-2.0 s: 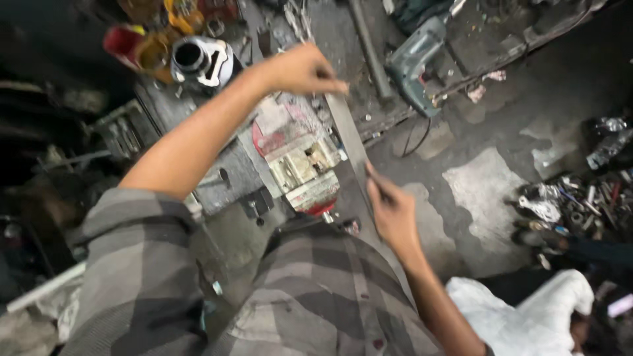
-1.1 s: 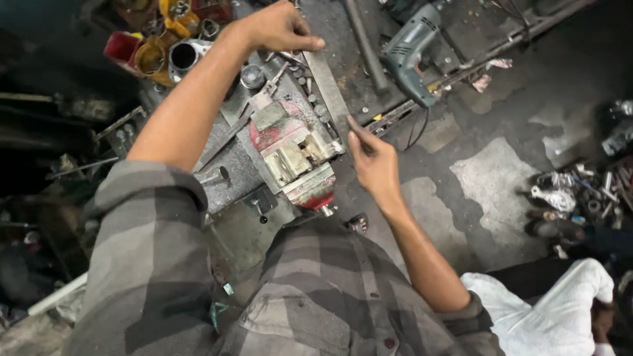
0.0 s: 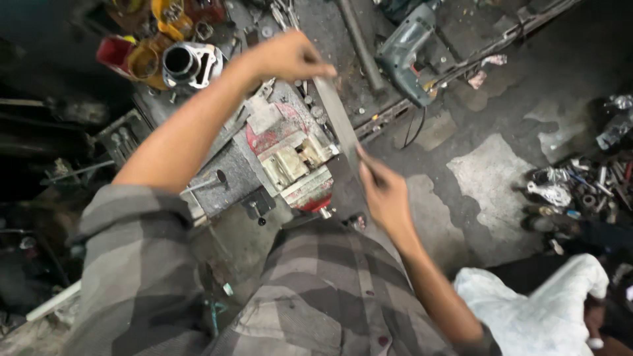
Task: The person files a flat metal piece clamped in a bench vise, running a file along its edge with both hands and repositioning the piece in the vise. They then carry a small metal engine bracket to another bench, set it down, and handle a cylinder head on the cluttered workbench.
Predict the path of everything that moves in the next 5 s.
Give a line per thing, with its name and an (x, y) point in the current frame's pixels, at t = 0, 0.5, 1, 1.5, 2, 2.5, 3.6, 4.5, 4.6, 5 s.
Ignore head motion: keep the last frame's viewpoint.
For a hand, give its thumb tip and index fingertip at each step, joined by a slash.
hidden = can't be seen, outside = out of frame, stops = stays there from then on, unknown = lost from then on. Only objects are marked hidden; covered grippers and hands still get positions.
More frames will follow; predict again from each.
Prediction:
flat metal file: (341, 125) (342, 121) (344, 118) (343, 123) (340, 121) (343, 121) (349, 163) (333, 107) (348, 153) (333, 110)
left hand: (329, 82)/(315, 82) (331, 79)/(318, 78) (333, 76)/(321, 75) (331, 78)/(317, 77) (329, 77)/(319, 76) (330, 77)/(320, 79) (336, 104)/(328, 104) (323, 63)/(305, 63) (335, 98)/(319, 97) (321, 64)/(303, 65)
right hand: (362, 172)/(360, 154) (362, 167)/(361, 149) (362, 166)/(362, 152) (361, 169)/(361, 151) (358, 170)/(359, 150) (361, 168)/(360, 149) (367, 200)/(366, 181) (356, 156)/(354, 141) (367, 192)/(365, 178) (358, 153)/(354, 138)

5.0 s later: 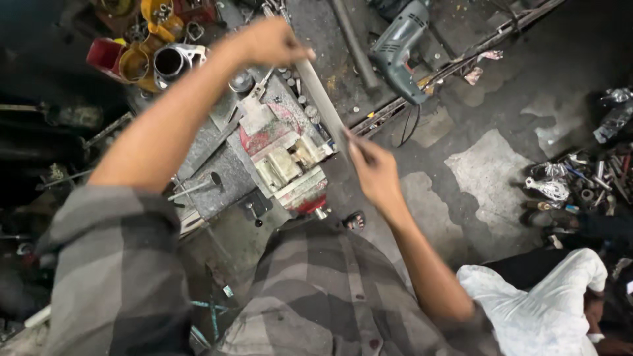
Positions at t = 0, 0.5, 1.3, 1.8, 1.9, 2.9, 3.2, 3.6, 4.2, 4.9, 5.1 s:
flat metal file: (326, 109) (323, 102) (328, 142) (327, 141) (313, 103) (348, 175) (343, 159) (328, 129) (346, 173) (323, 110) (340, 153)
left hand: (313, 63)/(296, 64) (308, 55)/(292, 61) (313, 91)/(301, 95) (310, 86)/(298, 92) (301, 56)/(290, 62) (348, 109)/(332, 119) (342, 103)/(333, 104) (329, 81)/(320, 78) (338, 106)/(332, 107) (321, 69)/(317, 66) (333, 93)/(323, 93)
right hand: (352, 152)/(348, 137) (348, 146)/(345, 131) (350, 180)/(348, 166) (351, 175)/(347, 164) (341, 143)/(337, 131) (355, 211)/(359, 188) (351, 196)/(354, 174) (343, 175)/(347, 153) (351, 200)/(356, 179) (336, 160)/(343, 140) (348, 188)/(353, 165)

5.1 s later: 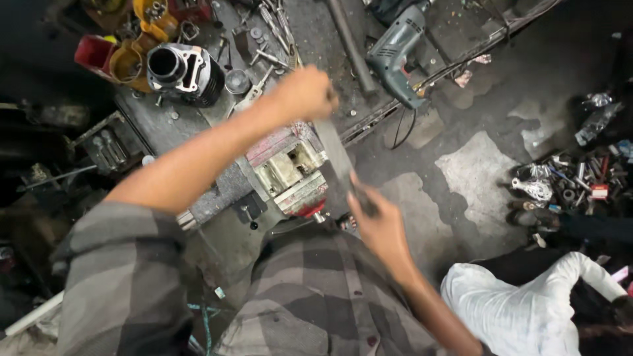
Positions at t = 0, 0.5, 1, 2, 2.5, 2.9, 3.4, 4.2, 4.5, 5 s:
flat metal file: (338, 156) (340, 161) (340, 169) (337, 174) (336, 174) (333, 142) (335, 149) (326, 104) (334, 174) (334, 171)
left hand: (331, 96)/(321, 96) (331, 103)/(327, 103) (337, 107)/(333, 104) (338, 112)/(336, 107) (333, 110)/(330, 106) (325, 92)/(318, 89) (332, 96)/(329, 93) (333, 63)/(326, 58) (328, 116)/(318, 110) (329, 114)/(323, 109)
right hand: (347, 192)/(351, 169) (347, 197)/(351, 175) (346, 203)/(352, 181) (342, 204)/(350, 181) (341, 203)/(347, 183) (341, 182)/(345, 165) (341, 186)/(347, 165) (336, 151)/(344, 131) (344, 205)/(348, 188) (343, 204)/(347, 183)

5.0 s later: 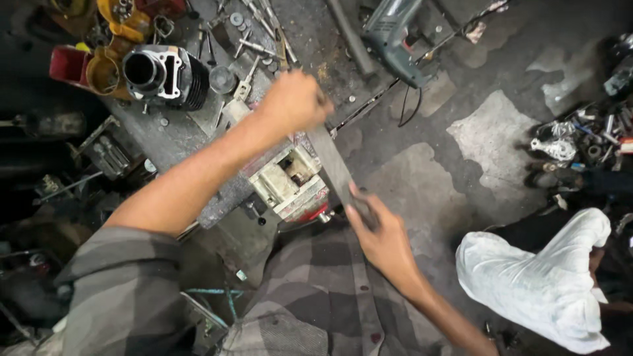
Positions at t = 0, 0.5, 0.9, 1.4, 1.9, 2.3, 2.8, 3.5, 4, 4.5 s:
flat metal file: (335, 166) (337, 162) (343, 170) (341, 164) (339, 168) (340, 130) (339, 134) (328, 128) (393, 172) (335, 178)
left hand: (325, 103)/(319, 97) (327, 90)/(321, 90) (337, 102)/(331, 99) (341, 101)/(336, 95) (338, 102)/(329, 95) (335, 73)/(325, 70) (328, 84)/(313, 78) (322, 83)/(304, 76) (246, 121)/(247, 117) (293, 198)/(248, 168)
right hand: (346, 203)/(350, 179) (346, 196)/(350, 170) (352, 210)/(357, 187) (345, 209)/(353, 187) (347, 208)/(352, 187) (348, 181)/(354, 158) (357, 183)/(358, 162) (345, 173)/(346, 156) (399, 198)/(392, 173) (358, 211)/(345, 186)

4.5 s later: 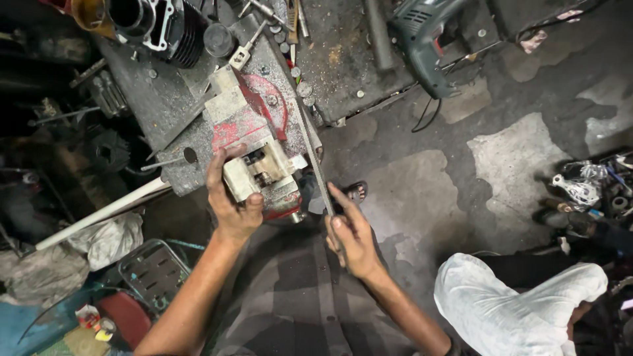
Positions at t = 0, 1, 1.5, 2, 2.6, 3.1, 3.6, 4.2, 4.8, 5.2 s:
flat metal file: (320, 178) (327, 181) (330, 182) (337, 182) (320, 144) (326, 153) (329, 170) (326, 163) (352, 178) (358, 197)
left hand: (262, 193)/(220, 150) (275, 194)/(235, 152) (276, 196)/(232, 148) (279, 196)/(237, 150) (282, 192)/(238, 147) (280, 190)/(238, 145) (279, 190)/(236, 144) (277, 187)/(235, 142) (271, 179)/(234, 138) (259, 189)/(227, 147)
right hand: (334, 220)/(331, 188) (343, 217)/(333, 188) (345, 217)/(336, 187) (341, 223)/(348, 191) (327, 196)/(335, 164) (342, 193)/(335, 164) (341, 195)/(333, 166) (340, 197)/(334, 167) (363, 210)/(354, 178) (365, 228)/(361, 196)

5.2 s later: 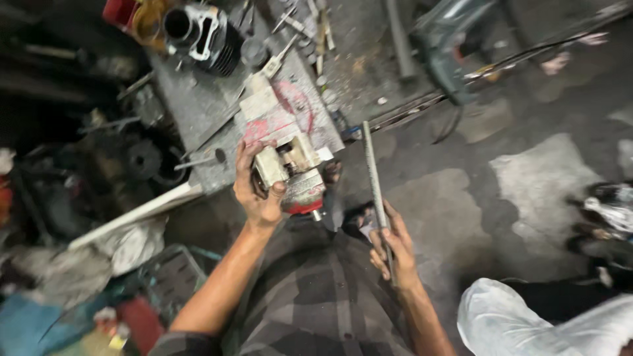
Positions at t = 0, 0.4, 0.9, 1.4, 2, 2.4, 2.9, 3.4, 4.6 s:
flat metal file: (378, 201) (358, 205) (334, 171) (334, 119) (346, 147) (338, 128) (344, 139) (351, 179) (343, 135)
left hand: (284, 181)/(257, 143) (276, 194)/(245, 158) (287, 192)/(261, 156) (294, 182)/(269, 147) (299, 182)/(273, 145) (299, 183)/(273, 146) (296, 181)/(270, 144) (292, 184)/(268, 146) (299, 181)/(273, 143)
right hand: (385, 230)/(380, 200) (371, 241)/(366, 213) (350, 208)/(346, 182) (355, 180)/(349, 154) (357, 182)/(360, 155) (356, 176)/(356, 148) (363, 182)/(353, 159) (366, 183)/(345, 175) (354, 179)/(354, 150)

